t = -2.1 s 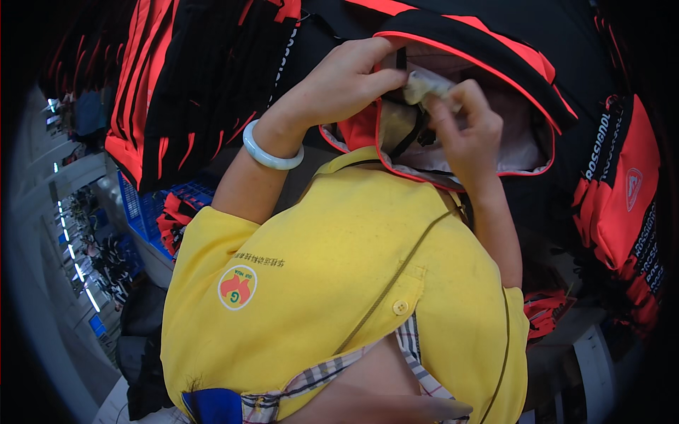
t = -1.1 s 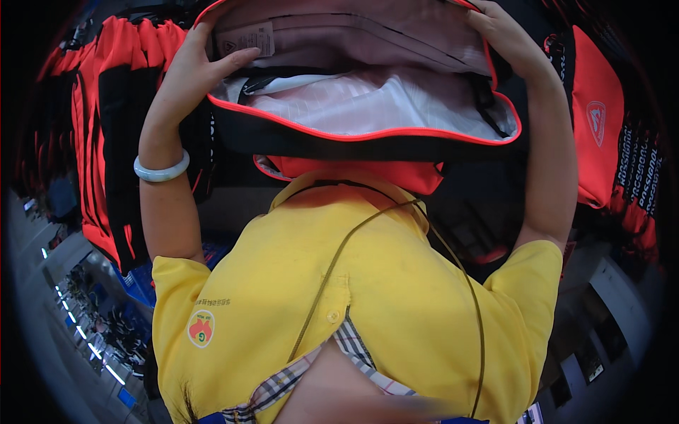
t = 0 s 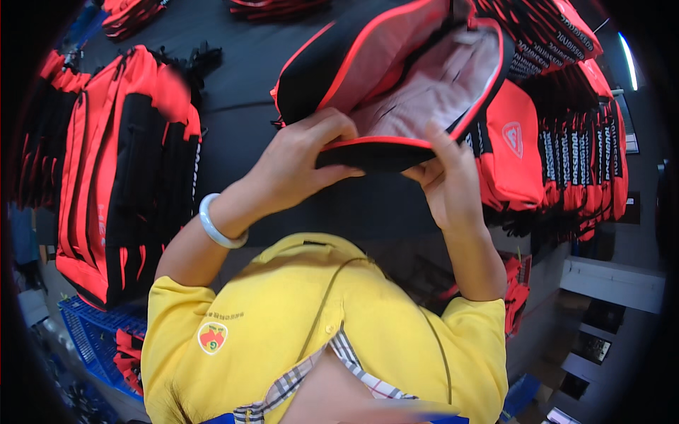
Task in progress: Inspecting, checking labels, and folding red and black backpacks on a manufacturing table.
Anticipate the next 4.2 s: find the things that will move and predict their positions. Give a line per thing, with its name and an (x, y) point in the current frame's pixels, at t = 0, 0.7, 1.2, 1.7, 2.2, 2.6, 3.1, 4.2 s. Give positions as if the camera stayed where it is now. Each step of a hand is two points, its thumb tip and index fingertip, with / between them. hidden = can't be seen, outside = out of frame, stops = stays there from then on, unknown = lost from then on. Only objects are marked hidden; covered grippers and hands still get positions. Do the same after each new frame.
red and black HERO backpack: (393, 90) (355, 208) (378, 195) (363, 184) (312, 206) (337, 199) (355, 206) (371, 198)
left hand: (351, 161)/(350, 129) (339, 177)/(355, 200) (295, 140)/(326, 150) (323, 191)/(334, 177) (170, 176)/(177, 166) (108, 171)/(117, 146) (219, 224)/(188, 196) (392, 178)/(361, 162)
right hand: (436, 123)/(421, 121) (403, 214)/(413, 208) (459, 207)/(449, 217) (438, 200)/(429, 212) (437, 221)/(440, 228) (491, 198)/(477, 204) (495, 181)/(479, 193) (420, 148)/(413, 157)

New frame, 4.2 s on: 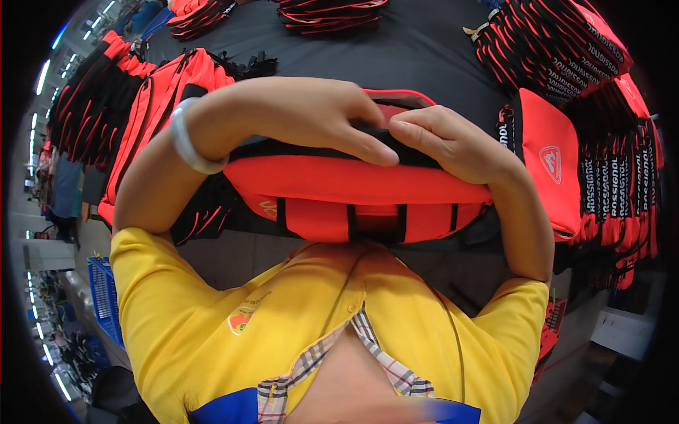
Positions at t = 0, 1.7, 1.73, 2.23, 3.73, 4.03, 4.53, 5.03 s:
red and black HERO backpack: (355, 175) (359, 186) (357, 186) (325, 160) (300, 177) (297, 203) (315, 216) (318, 213)
left hand: (373, 156)/(354, 145) (391, 156)/(391, 172) (395, 157)/(393, 170) (251, 105)/(258, 99) (269, 141)/(272, 131) (278, 173)/(288, 168) (285, 184)/(296, 178) (286, 180)/(302, 175)
right hand: (396, 128)/(402, 143) (581, 232)/(567, 231) (568, 210)/(557, 200) (484, 142)/(458, 157) (319, 199)/(312, 167) (308, 225)/(302, 209) (342, 255)/(328, 245) (351, 225)/(342, 215)

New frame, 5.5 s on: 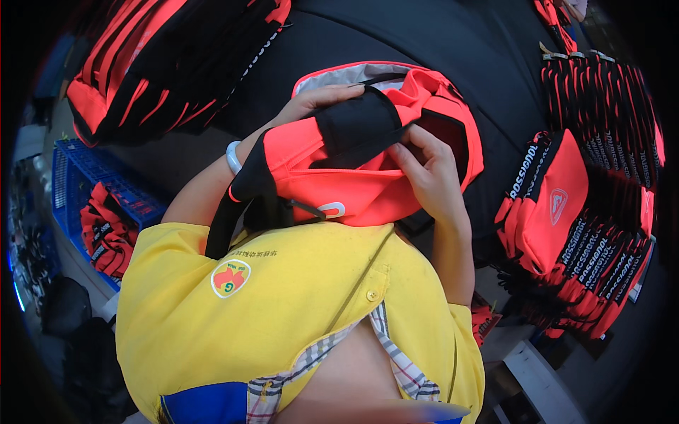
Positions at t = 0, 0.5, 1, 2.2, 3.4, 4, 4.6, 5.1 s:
red and black HERO backpack: (366, 148) (383, 136) (405, 142) (409, 135) (375, 147) (363, 140) stops
small dark thread snips: hidden hidden hidden (511, 253) (414, 132) (458, 158) (433, 184) (425, 170)
left hand: (352, 90)/(365, 98) (371, 92)/(396, 84) (432, 110)/(444, 110) (361, 103)/(370, 92) (340, 102)/(339, 95) (122, 97)/(163, 67) (326, 110)/(324, 105) (338, 59)/(324, 65)
right hand: (395, 147)/(390, 142) (492, 199)/(499, 202) (415, 146)/(429, 132) (506, 252)/(506, 240) (403, 149)/(429, 138) (484, 165)/(444, 167) (459, 195)/(417, 181) (453, 178)/(412, 169)

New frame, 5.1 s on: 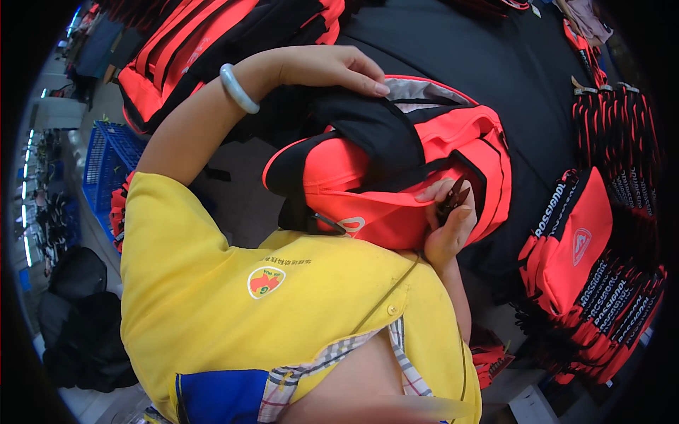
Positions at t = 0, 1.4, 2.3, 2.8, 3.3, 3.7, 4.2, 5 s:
red and black HERO backpack: (398, 170) (402, 170) (397, 174) (394, 174) (399, 167) (423, 170) (445, 171) (443, 223)
small dark thread snips: (451, 199) (427, 204) (424, 208) (425, 210) (471, 247) hidden hidden hidden
left hand: (383, 90)/(370, 94) (363, 118)/(370, 118) (357, 125)/(365, 127) (353, 159)/(363, 133) (345, 178)/(368, 136) (364, 173)/(380, 128) (396, 153)/(436, 110) (422, 272)/(450, 268)
right hand: (474, 208)/(439, 198) (448, 207)/(410, 206) (444, 211)/(408, 211) (444, 214)/(409, 215) (495, 253)/(450, 249) (487, 232)/(526, 200) (521, 229)/(550, 203) (486, 193)/(479, 203)

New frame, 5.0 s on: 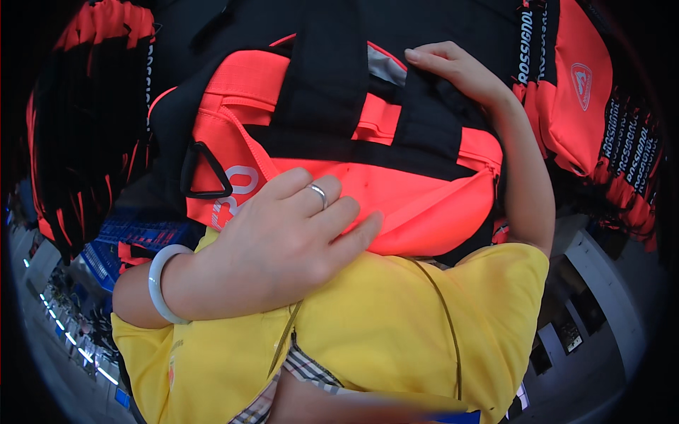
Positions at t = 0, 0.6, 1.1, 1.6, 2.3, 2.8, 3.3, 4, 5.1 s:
red and black HERO backpack: (345, 143) (351, 154) (350, 155) (359, 147) (317, 160) (317, 157) (332, 163) (327, 162) (331, 158)
left hand: (327, 247)/(372, 220) (339, 265)/(378, 235) (343, 264)/(382, 234) (340, 254)/(384, 225) (298, 265)/(345, 232) (305, 263)/(350, 229) (306, 263)/(352, 229) (312, 258)/(350, 223) (322, 270)/(362, 247)
right hand: (405, 57)/(408, 74) (421, 191)/(415, 178) (401, 176)/(399, 169) (531, 190)/(532, 185) (348, 178)/(350, 174) (459, 171)/(460, 159) (453, 196)/(450, 176) (349, 180)/(352, 174) (474, 182)/(484, 151)

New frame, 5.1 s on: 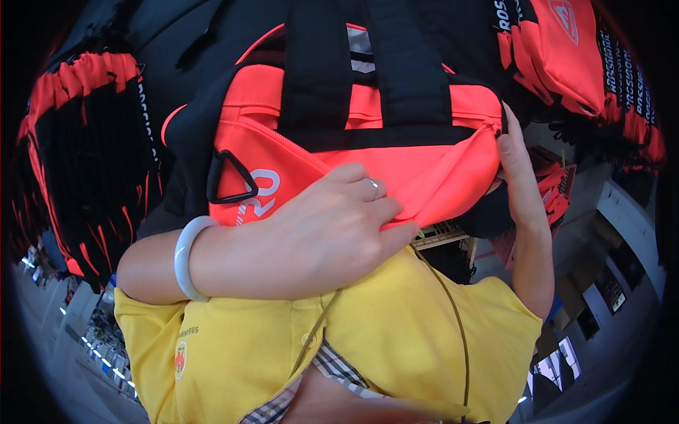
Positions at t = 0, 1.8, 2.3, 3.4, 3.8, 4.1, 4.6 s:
red and black HERO backpack: (350, 132) (372, 123) (356, 124) (335, 101) (346, 83) (317, 82) (310, 47)
left hand: (361, 246)/(399, 215) (273, 8)/outside (255, 102)/(310, 8) (210, 9)/outside outside unknown
right hand: (497, 131)/(499, 103) (484, 184)/(497, 133) (493, 181)/(501, 137) (489, 123)/(506, 65) (490, 87)/(494, 36) outside unknown

